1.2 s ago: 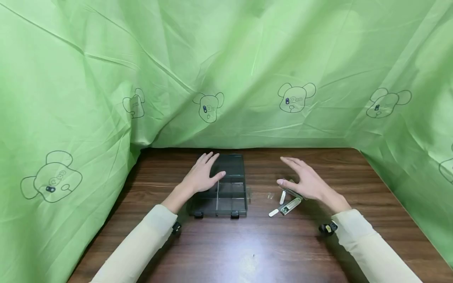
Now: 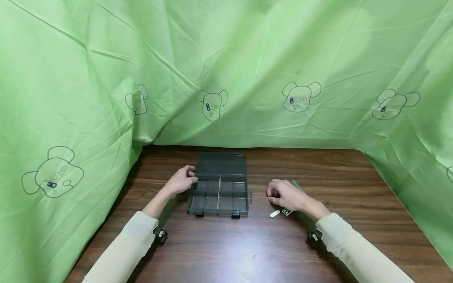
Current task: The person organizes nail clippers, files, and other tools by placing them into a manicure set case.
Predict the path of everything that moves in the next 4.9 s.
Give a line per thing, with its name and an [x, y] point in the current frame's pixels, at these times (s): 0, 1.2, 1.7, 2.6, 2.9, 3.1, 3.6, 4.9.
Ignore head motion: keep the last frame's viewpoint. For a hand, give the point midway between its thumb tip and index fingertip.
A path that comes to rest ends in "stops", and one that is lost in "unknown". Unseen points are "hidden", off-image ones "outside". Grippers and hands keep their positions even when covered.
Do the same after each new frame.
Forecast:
right hand: [269, 199] [265, 191] [275, 202] [275, 201] [276, 202] [275, 201] [276, 202] [250, 179]

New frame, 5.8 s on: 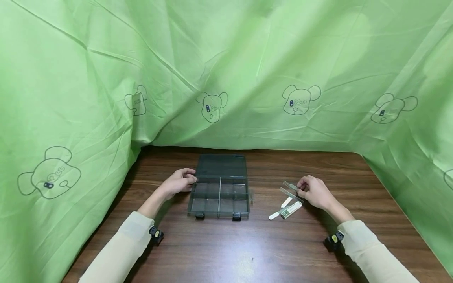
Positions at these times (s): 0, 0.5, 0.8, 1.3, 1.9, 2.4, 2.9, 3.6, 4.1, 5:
clear glass nail file: [295, 188] [274, 181] [237, 179] [203, 180] [205, 187] [206, 193] stops
clear glass nail file: [295, 190] [295, 190] [295, 190] [295, 190] [295, 190] [293, 188] [291, 187] [246, 174] [203, 180] [207, 190]
right hand: [299, 191] [274, 182] [237, 181] [204, 182] [206, 180] [270, 181] [291, 188] [246, 176] [205, 181] [257, 182]

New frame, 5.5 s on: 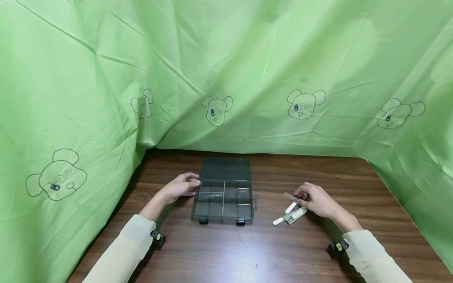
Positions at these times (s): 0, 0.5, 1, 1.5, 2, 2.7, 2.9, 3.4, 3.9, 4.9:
clear glass nail file: [294, 199] [292, 196] [252, 182] [210, 185] [210, 188] stops
small silver nail clipper: [290, 208] [290, 208] [290, 208] [290, 208] [290, 208] [290, 208] [289, 209] [283, 205] [254, 195] [236, 213]
right hand: [297, 200] [296, 198] [255, 185] [214, 187] [212, 186] [276, 196] [286, 203] [286, 208] [257, 201] [293, 212]

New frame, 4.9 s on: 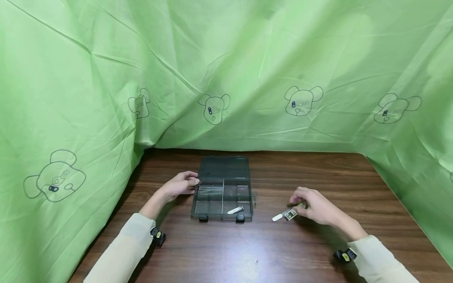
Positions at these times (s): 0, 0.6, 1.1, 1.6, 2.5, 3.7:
large silver nail clipper: [293, 212] [295, 212] [251, 202] [236, 206] stops
white-handled metal nail file: [279, 216] [279, 216] [279, 216] [279, 216] [275, 213] [258, 227]
right hand: [292, 208] [296, 215] [252, 206] [239, 202] [278, 213] [262, 225]

